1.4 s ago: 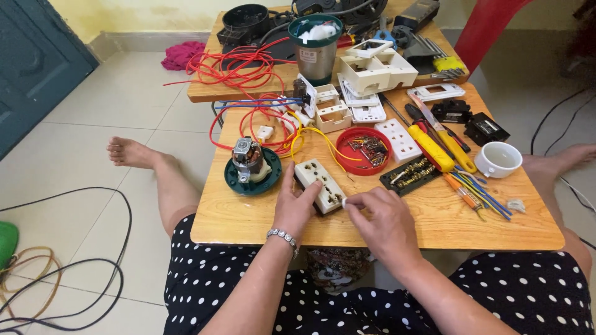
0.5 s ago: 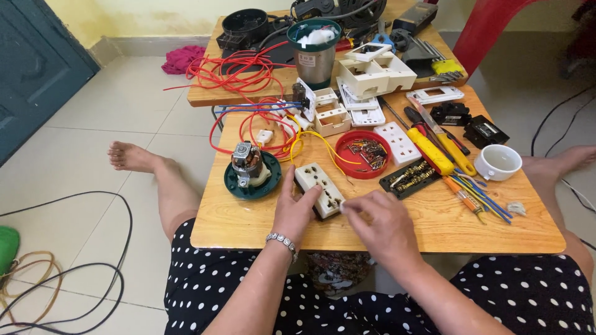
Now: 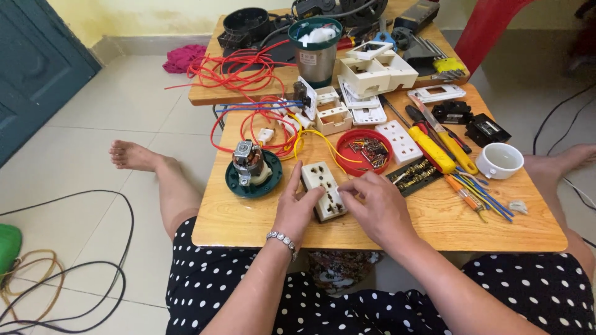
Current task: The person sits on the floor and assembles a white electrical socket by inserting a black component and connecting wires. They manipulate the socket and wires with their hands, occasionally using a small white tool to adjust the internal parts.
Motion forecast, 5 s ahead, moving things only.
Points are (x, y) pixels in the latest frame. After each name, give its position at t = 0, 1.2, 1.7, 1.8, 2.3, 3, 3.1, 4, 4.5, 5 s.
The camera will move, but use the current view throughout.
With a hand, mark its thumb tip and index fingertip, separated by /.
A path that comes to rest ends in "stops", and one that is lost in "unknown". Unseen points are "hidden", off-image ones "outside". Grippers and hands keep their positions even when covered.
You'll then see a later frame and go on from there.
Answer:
small white cotton wad: hidden (359, 207) (359, 207) (360, 206) (355, 194) (336, 182) (337, 186) (330, 182) (326, 175) (339, 172)
right hand: (343, 196)/(342, 193) (363, 213)/(361, 207) (364, 212)/(359, 207) (364, 210)/(360, 206) (358, 209)/(356, 191) (338, 188)/(335, 179) (339, 191)/(337, 183) (336, 190)/(335, 183) (331, 180)/(331, 174) (346, 178)/(345, 172)

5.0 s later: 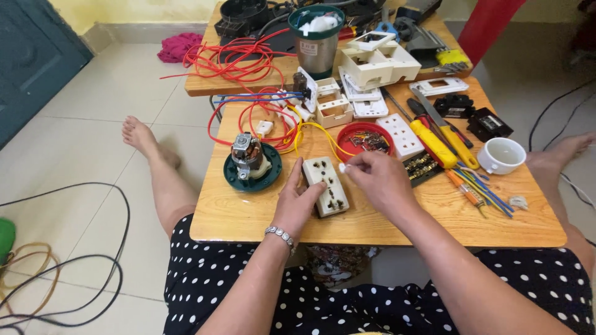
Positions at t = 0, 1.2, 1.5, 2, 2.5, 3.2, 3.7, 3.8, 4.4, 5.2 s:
cream power socket block: (325, 185) (318, 170) (316, 167) (323, 146) (329, 150) (343, 160) stops
small white cotton wad: (343, 167) (377, 188) (381, 188) (387, 185) (395, 181) (388, 184) stops
yellow wire with white plug: (312, 125) (312, 125) (312, 125) (312, 125) (302, 121) (299, 100) (324, 156) (326, 159) (318, 130) (316, 131)
left hand: (327, 184)/(301, 157) (312, 148)/(314, 125) (343, 193)/(324, 156) (336, 167)/(325, 137) (333, 144)/(338, 133) (314, 79)/(324, 73) (359, 178)/(362, 163) (354, 185)/(360, 168) (308, 168)/(292, 145) (302, 164)/(287, 135)
right hand: (349, 174)/(348, 168) (381, 196)/(380, 185) (383, 193)/(384, 187) (392, 195)/(393, 187) (398, 190)/(400, 185) (393, 193)/(396, 190) (391, 196)/(394, 192) (391, 195)/(394, 192) stops

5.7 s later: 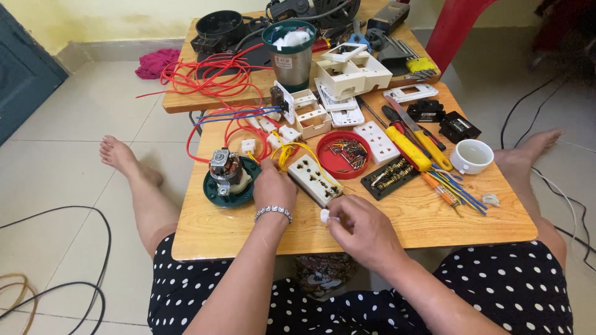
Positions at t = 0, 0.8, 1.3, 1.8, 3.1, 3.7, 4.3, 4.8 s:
cream power socket block: (315, 181) (313, 175) (307, 175) (297, 175) (299, 175) (299, 175) (287, 171) (286, 178)
small white cotton wad: (325, 215) (314, 209) (308, 212) (294, 211) (345, 200) (332, 191) (374, 182) (353, 197)
yellow wire with white plug: (293, 146) (296, 148) (283, 150) (279, 163) (263, 184) (261, 196) (281, 195) (235, 190)
black socket base with brass contacts: (390, 177) (390, 177) (390, 177) (390, 177) (390, 177) (390, 177) (386, 175) (354, 194)
left hand: (282, 175)/(278, 168) (280, 172)/(286, 154) (281, 166)/(280, 152) (272, 145)/(274, 137) (289, 207)/(287, 198) (272, 196)/(286, 195) (305, 194)/(308, 185) (277, 204)/(230, 188)
right hand: (332, 223)/(332, 221) (321, 215)/(321, 212) (314, 220)/(314, 213) (303, 217)/(300, 211) (351, 207)/(354, 200) (334, 198)/(334, 188) (375, 191)/(380, 189) (358, 205)/(359, 198)

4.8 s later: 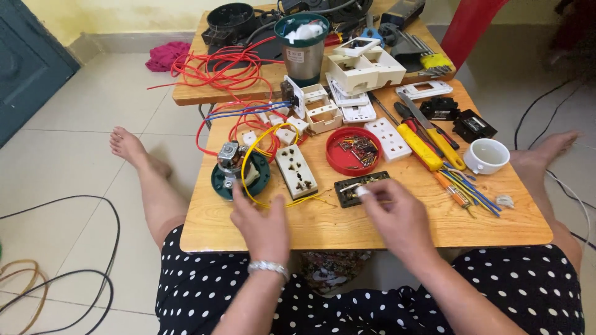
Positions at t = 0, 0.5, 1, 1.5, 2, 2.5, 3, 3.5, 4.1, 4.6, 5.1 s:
small white cotton wad: (360, 192) (387, 192) (398, 184) (381, 195) (373, 198) (365, 200) (367, 199) (356, 208) (362, 206) (392, 208) (418, 208)
black socket base with brass contacts: (362, 189) (364, 187) (366, 190) (365, 190) (364, 191) (363, 191) (361, 190) (364, 190) (365, 189) (379, 189) (393, 204)
left hand: (284, 197)/(237, 181) (347, 210)/(333, 180) (353, 213)/(334, 188) (355, 214)/(335, 191) (353, 214)/(335, 191) (354, 215)/(335, 191) (351, 214)/(334, 191) (352, 218)/(335, 192) (354, 219)/(338, 195) (366, 219)/(364, 191) (396, 230)/(402, 198)
right hand: (365, 200)/(367, 193) (391, 198)/(390, 192) (402, 190)/(403, 187) (384, 203)/(387, 201) (376, 204)/(380, 202) (366, 205)/(370, 203) (368, 204)/(374, 202) (359, 211)/(364, 213) (366, 211)/(368, 209) (394, 217)/(398, 213) (420, 217)/(422, 212)

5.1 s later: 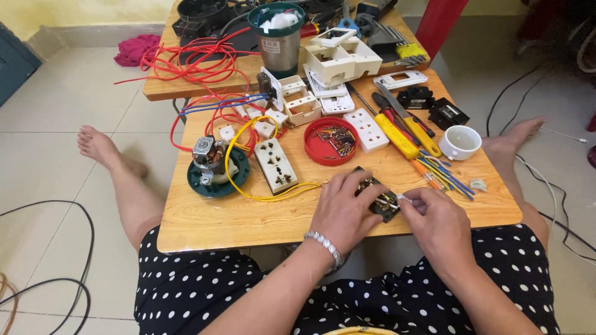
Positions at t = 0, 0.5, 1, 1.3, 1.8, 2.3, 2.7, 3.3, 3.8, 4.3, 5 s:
small white cotton wad: (400, 197) (404, 197) (401, 193) (392, 212) (402, 186) (390, 191) (385, 191) (386, 192) (386, 193) (379, 198) (369, 206)
left hand: (379, 220)/(385, 188) (383, 215)/(384, 182) (381, 212)/(381, 186) (379, 211)/(377, 184) (374, 213)/(361, 174) (371, 212)/(360, 177) (371, 211)/(360, 177) (374, 215)/(356, 176) (363, 218)/(344, 189) stops
right hand: (402, 206)/(404, 201) (409, 202)/(413, 202) (403, 200)/(406, 197) (393, 222)/(395, 219) (404, 192)/(406, 189) (394, 194)/(397, 193) (385, 197)/(389, 195) (395, 200)/(391, 191) (392, 200)/(391, 194) (384, 206)/(383, 200) (377, 216)/(374, 211)

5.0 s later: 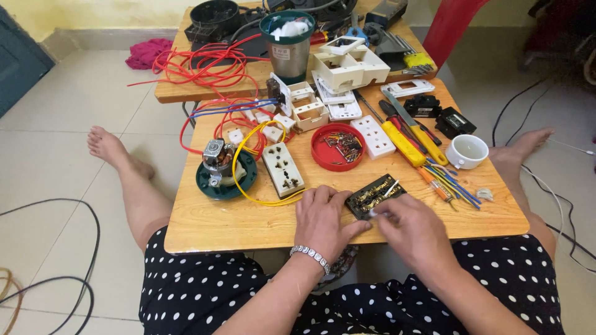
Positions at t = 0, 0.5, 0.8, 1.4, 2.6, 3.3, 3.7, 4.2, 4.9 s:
small white cotton wad: (373, 212) (375, 211) (388, 197) (401, 202) (392, 208) (395, 196) (407, 188) (378, 207) (379, 199)
black socket base with brass contacts: (375, 196) (371, 197) (376, 191) (377, 188) (376, 188) (384, 196) (381, 193) (359, 201) (349, 208)
left hand: (371, 225)/(348, 194) (373, 231)/(346, 204) (370, 234)/(365, 219) (389, 219)/(381, 189) (383, 221)/(382, 189) (382, 228)/(373, 194) (373, 221)/(368, 190) (355, 189)/(338, 163) (353, 200)/(351, 177)
right hand: (382, 222)/(379, 217) (381, 219)/(379, 213) (394, 202)/(391, 195) (404, 211)/(406, 207) (398, 218)/(397, 210) (399, 206)/(399, 201) (412, 198)/(412, 194) (384, 214)/(382, 208) (381, 208)/(381, 195)

